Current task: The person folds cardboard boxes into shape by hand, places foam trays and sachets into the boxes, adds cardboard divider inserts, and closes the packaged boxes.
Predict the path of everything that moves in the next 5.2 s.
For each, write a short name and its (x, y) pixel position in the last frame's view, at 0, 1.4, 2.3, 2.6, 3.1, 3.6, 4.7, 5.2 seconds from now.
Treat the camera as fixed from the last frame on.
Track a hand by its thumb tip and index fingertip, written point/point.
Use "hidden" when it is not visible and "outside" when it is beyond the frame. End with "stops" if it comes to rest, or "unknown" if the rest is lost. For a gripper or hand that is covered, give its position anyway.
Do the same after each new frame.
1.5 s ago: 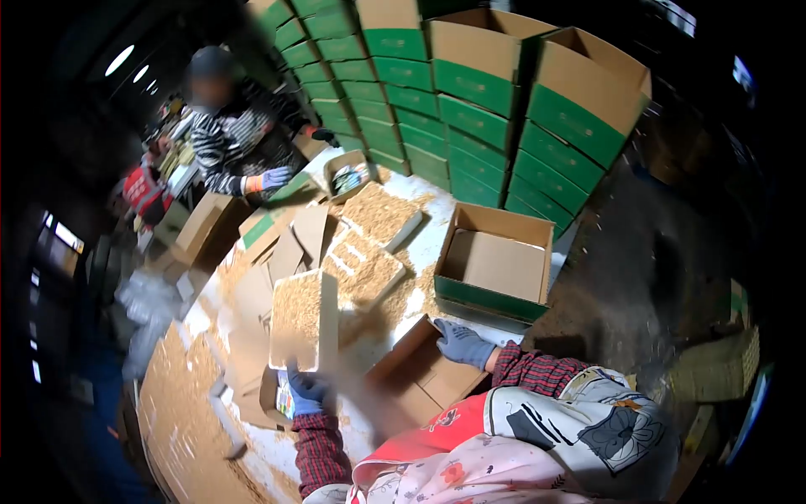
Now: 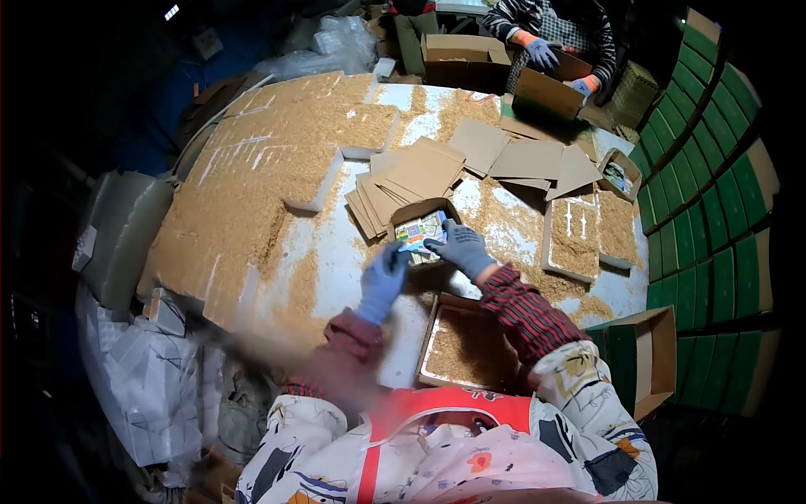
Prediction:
green and brown cardboard box: (471, 345) (484, 343) (582, 377) (655, 393) (659, 358) (661, 379) stops
cardboard divider sheet: hidden (484, 344) (593, 375) (662, 390) (657, 373) (666, 380) stops
bundle of flattened boxes: hidden hidden (736, 416) (736, 416) (736, 416) (736, 416) (734, 391) (719, 411)
left hand: (409, 257)/(400, 242) (526, 385)/(519, 381) (522, 301)/(545, 313) (611, 313)/(618, 301) (615, 346)/(623, 331) (635, 342)/(651, 310) (694, 391)/(689, 389) (685, 390)/(679, 390)
right hand: (426, 244)/(446, 225) (545, 337)/(550, 321) (615, 402)/(645, 379) (667, 447)/(678, 451) (656, 388)/(653, 396) (634, 437)/(627, 431) (735, 417)/(730, 415) (720, 438)/(714, 433)

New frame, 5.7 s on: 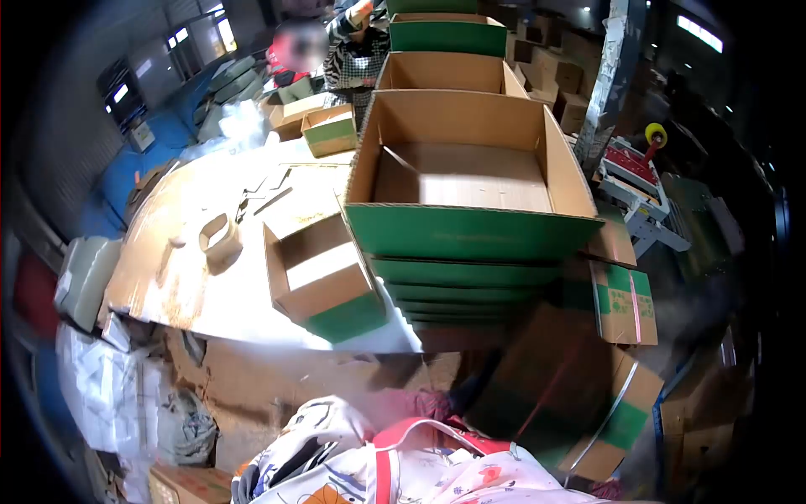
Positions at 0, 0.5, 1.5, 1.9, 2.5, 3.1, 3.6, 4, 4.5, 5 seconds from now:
bundle of flattened boxes: (567, 391) (423, 439) (335, 407) (244, 337) (205, 283) (210, 285) (212, 279) (211, 281) (211, 285) (241, 285)
pink plastic strap: (550, 384) (364, 412) (275, 376) (198, 303) (179, 271) hidden hidden hidden hidden hidden
white plastic strap: (607, 416) (377, 473) (317, 424) (225, 332) (181, 251) (180, 236) (174, 236) (234, 246) hidden hidden
left hand: (484, 376)/(489, 384) (359, 388)/(376, 400) (270, 361)/(284, 368) (196, 321)/(207, 326) (178, 290)/(177, 288) (182, 288)/(180, 286) (182, 284)/(178, 273) (179, 281)/(176, 273) (185, 265)/(184, 248) (185, 266)/(186, 267)
right hand: (618, 403)/(608, 398) (453, 445)/(452, 444) (365, 455)/(377, 461) (296, 366)/(308, 373) (220, 288)/(229, 274) (230, 273)/(235, 263) (228, 278)/(244, 262) (297, 266)/(304, 269) (224, 257)/(230, 237) (282, 262)/(303, 259)

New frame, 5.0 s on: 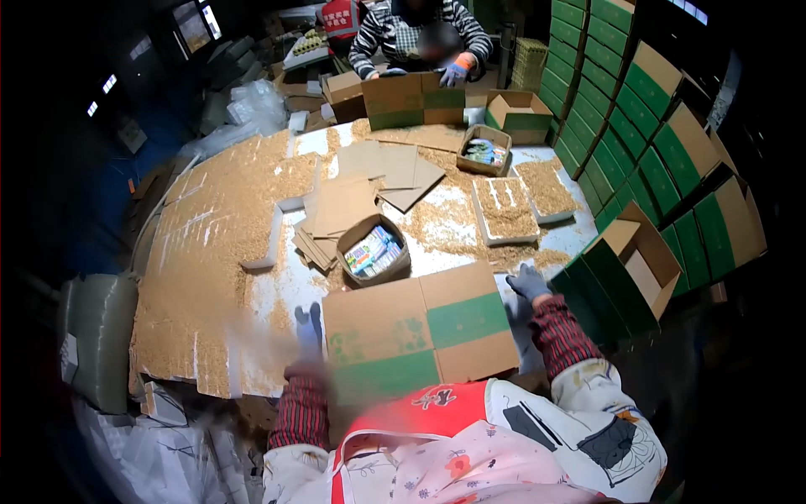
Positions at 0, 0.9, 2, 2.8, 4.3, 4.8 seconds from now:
green and brown cardboard box: (418, 334) (424, 311) (402, 291) (403, 326) (411, 309) (403, 328)
foam tray filled with husks: (545, 189) (545, 189) (545, 189) (546, 188) (508, 206) (456, 254)
left hand: (314, 308)/(306, 306) (369, 336)/(375, 294) (324, 279)/(342, 262) (353, 310)/(329, 290) (343, 295)/(327, 284) (344, 292)/(337, 277)
right hand: (507, 276)/(524, 268) (480, 246)/(499, 214) (514, 250)/(477, 224) (524, 211)/(536, 205) (519, 174)/(517, 172) (490, 201)/(482, 200)

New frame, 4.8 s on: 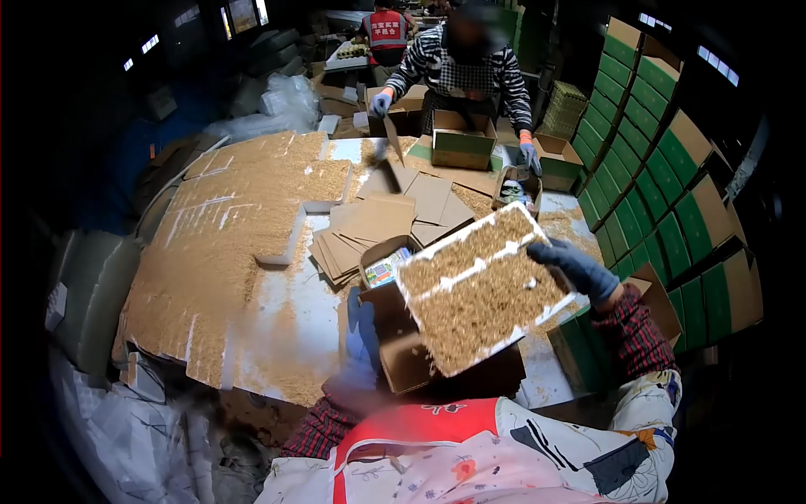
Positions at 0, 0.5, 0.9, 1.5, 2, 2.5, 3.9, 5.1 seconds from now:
green and brown cardboard box: (652, 306) (652, 306) (652, 306) (652, 306) (652, 306) (652, 306) (652, 306) (642, 329)
green and brown cardboard box: (422, 353) (439, 342) (444, 340) (436, 333) (436, 333) (436, 333) (458, 339) (672, 309)
foam tray filled with husks: (485, 290) (453, 341) (445, 349) (448, 348) (448, 348) hidden hidden hidden
cardboard divider sheet: hidden hidden (339, 256) (278, 300) (268, 289) (467, 344) (437, 349) (665, 322)
small colourful sachet: hidden hidden hidden (399, 272) (413, 237) hidden hidden hidden
short stack of green boxes: (582, 353) (582, 353) (582, 353) (582, 353) (582, 353) (582, 353) (582, 353) (603, 354)
left hand: (373, 309)/(365, 292) (369, 305)/(369, 291) (335, 274)/(334, 277) (265, 344)/(262, 340) (253, 341)/(258, 339) (394, 362)/(397, 338) (392, 352)/(388, 339) (645, 317)/(641, 266)
right hand: (534, 247)/(522, 244) (485, 319)/(506, 290) (475, 328)/(495, 303) (398, 270)/(410, 263) (417, 244)/(414, 241) (508, 318)/(508, 284) (476, 334)/(489, 311) (649, 366)/(637, 358)

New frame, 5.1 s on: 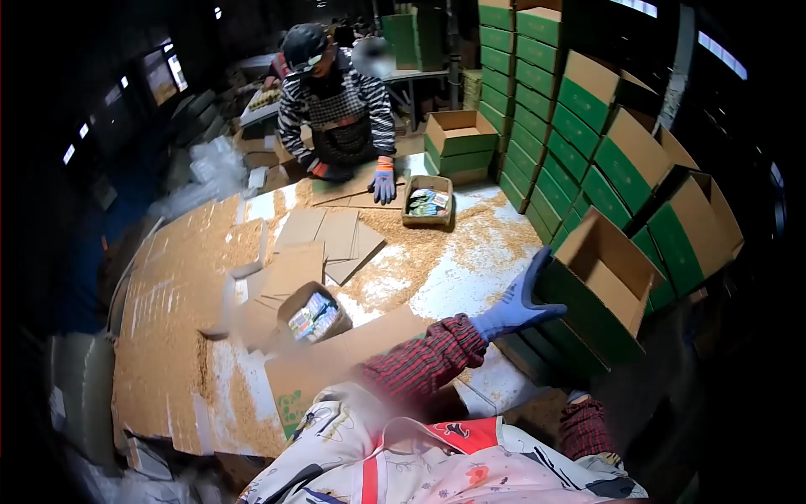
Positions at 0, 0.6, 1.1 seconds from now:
green and brown cardboard box: (569, 320) (413, 253) (413, 253)
bundle of flattened boxes: (346, 365) (329, 386) (216, 397)
green and brown cardboard box: (602, 287) (436, 212) (436, 212)
cardboard divider sheet: (613, 292) (470, 210) hidden
short stack of green boxes: (542, 350) (418, 282) (418, 282)
left hand: (561, 310)/(544, 250) (311, 395)/(272, 388) (230, 404)/(211, 397)
right hand: (610, 344)/(594, 338) (444, 350)/(439, 357) (338, 384)/(344, 377)

